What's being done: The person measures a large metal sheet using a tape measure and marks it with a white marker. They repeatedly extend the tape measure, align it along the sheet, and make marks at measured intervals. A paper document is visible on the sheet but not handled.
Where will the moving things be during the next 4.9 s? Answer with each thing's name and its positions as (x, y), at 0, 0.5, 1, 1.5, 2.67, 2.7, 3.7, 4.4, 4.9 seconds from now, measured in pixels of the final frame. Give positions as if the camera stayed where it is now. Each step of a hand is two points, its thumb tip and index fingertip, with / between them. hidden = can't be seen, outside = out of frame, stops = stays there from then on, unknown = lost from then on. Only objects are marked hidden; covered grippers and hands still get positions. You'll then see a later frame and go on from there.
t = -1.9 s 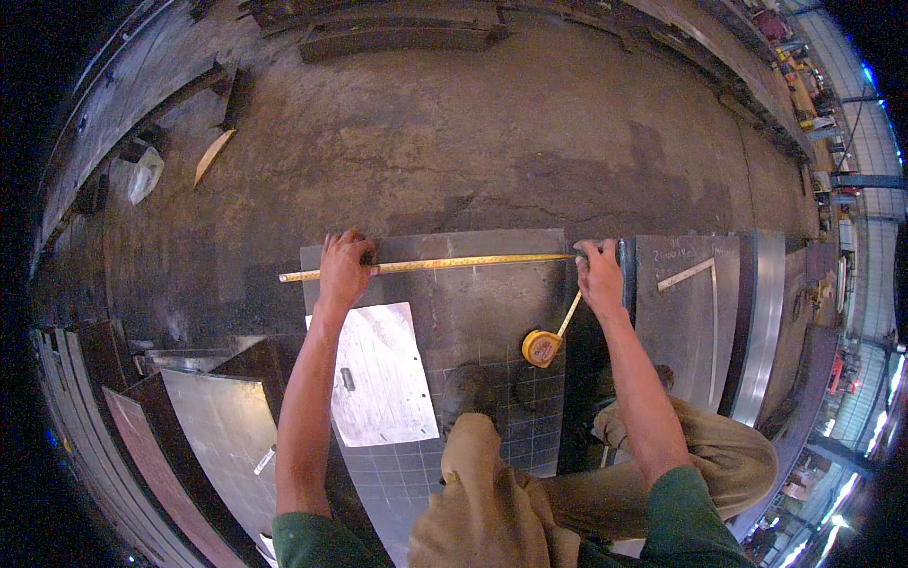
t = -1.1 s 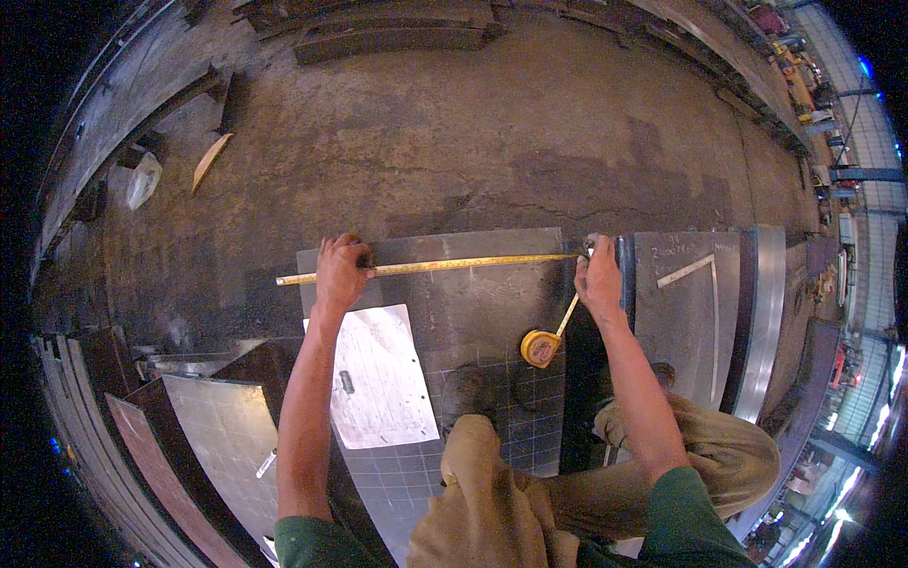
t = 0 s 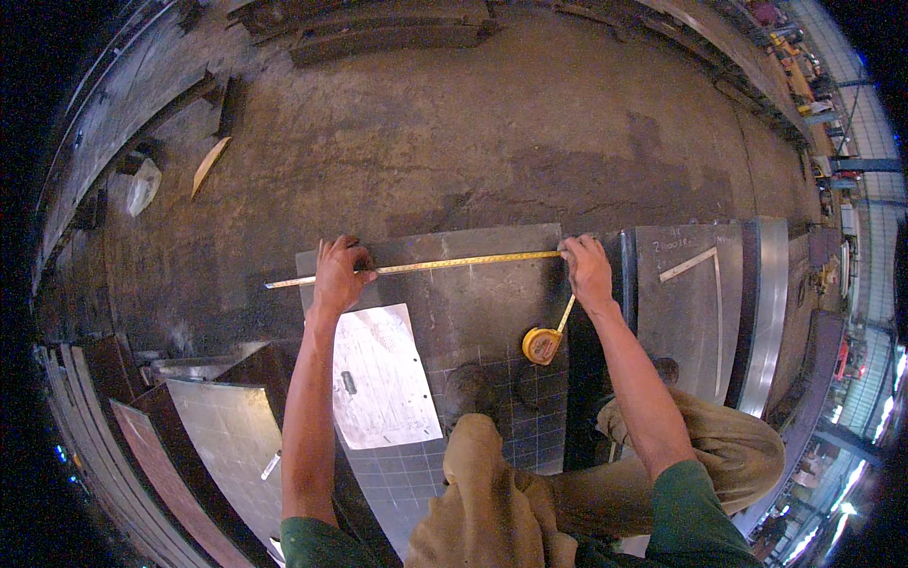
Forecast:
right hand: (564, 254)/(564, 247) (565, 252)/(564, 248) (562, 254)/(562, 247) (566, 257)/(568, 243) (559, 259)/(560, 246) (560, 259)/(560, 246) (522, 271)/(527, 267) stops

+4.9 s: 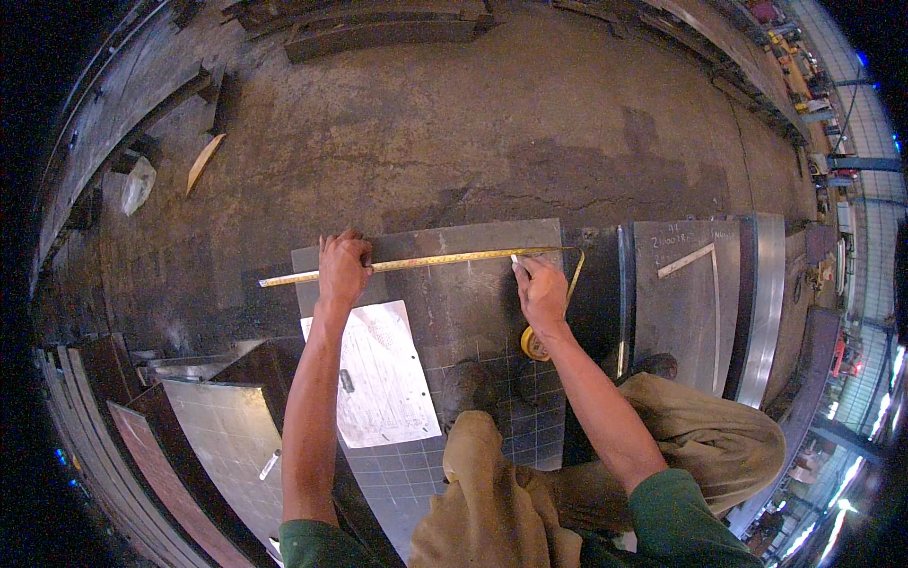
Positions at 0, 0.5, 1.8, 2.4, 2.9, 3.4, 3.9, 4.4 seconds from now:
small white chalk marker: (516, 260) (515, 260) (539, 301) (513, 259) (514, 259) (535, 334) (562, 323) (571, 292)
left hand: (365, 264)/(363, 261) (366, 265)/(364, 260) (364, 261)/(363, 260) (365, 265)/(361, 261) (365, 264)/(362, 261) (365, 264)/(363, 260) (369, 252)/(371, 251) (372, 247)/(378, 244)
right hand: (518, 266)/(521, 261) (517, 265)/(520, 261) (544, 302)/(549, 295) (516, 261)/(519, 260) (515, 263)/(520, 264) (519, 327)/(523, 319) (549, 317)/(552, 317) (560, 282)/(567, 295)

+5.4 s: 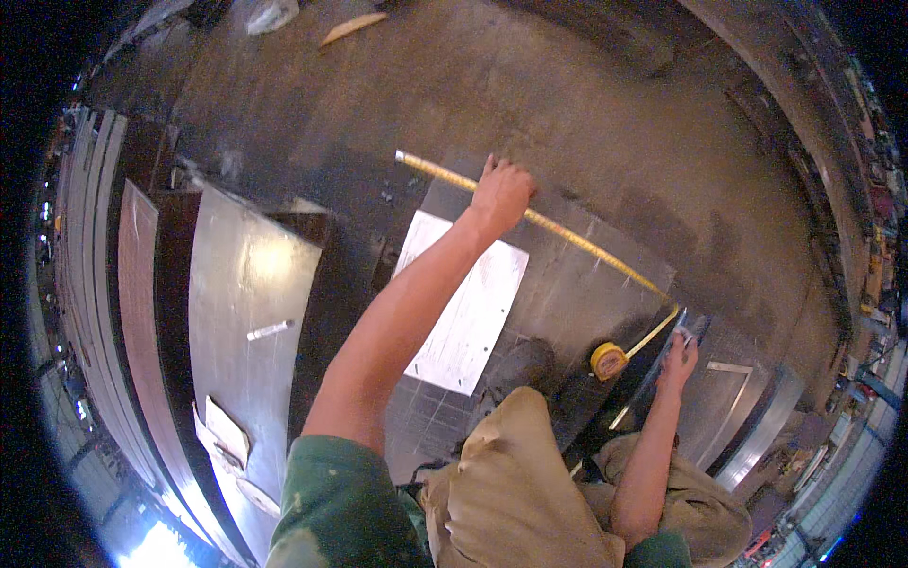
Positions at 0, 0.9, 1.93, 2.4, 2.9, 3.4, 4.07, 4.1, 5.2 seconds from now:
small white chalk marker: (685, 337) (666, 312) (662, 300) stops
left hand: (518, 192)/(522, 194) (504, 199)/(508, 198) (475, 201)/(480, 190) stops
right hand: (677, 329)/(677, 328) (670, 308)/(682, 299) (657, 295)/(660, 296) stops

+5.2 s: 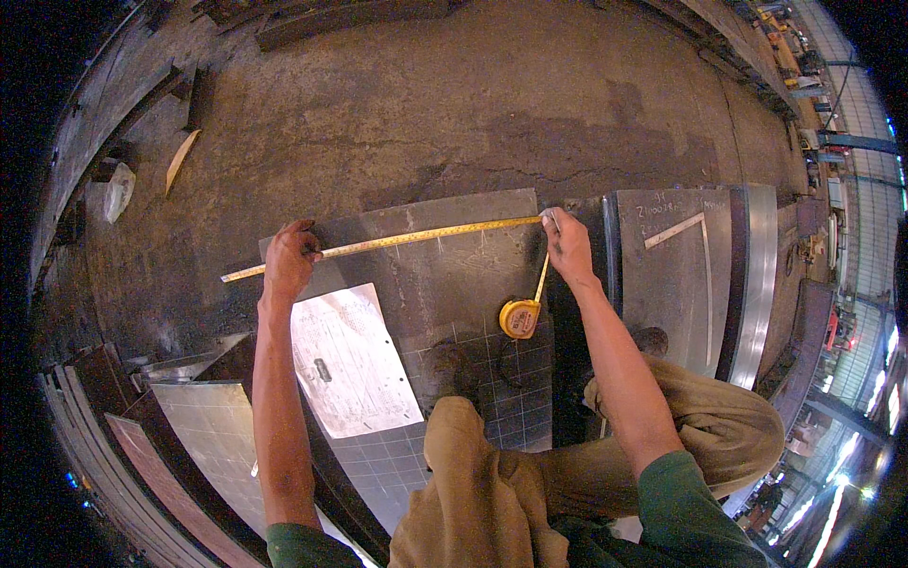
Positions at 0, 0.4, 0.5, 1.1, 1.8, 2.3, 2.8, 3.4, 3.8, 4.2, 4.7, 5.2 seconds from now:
small white chalk marker: (549, 217) (546, 217) (546, 217) (547, 218) (554, 218) (567, 213) (564, 211) (560, 212) (560, 212) (557, 213) (558, 212) (566, 209)
left hand: (316, 257)/(314, 249) (316, 258)/(314, 249) (316, 257)/(313, 248) (314, 257)/(313, 248) (321, 253)/(318, 242) (323, 248)/(321, 239) (320, 239)/(323, 235) (317, 237)/(321, 237) (318, 234)/(320, 234) (316, 234)/(321, 233) stops

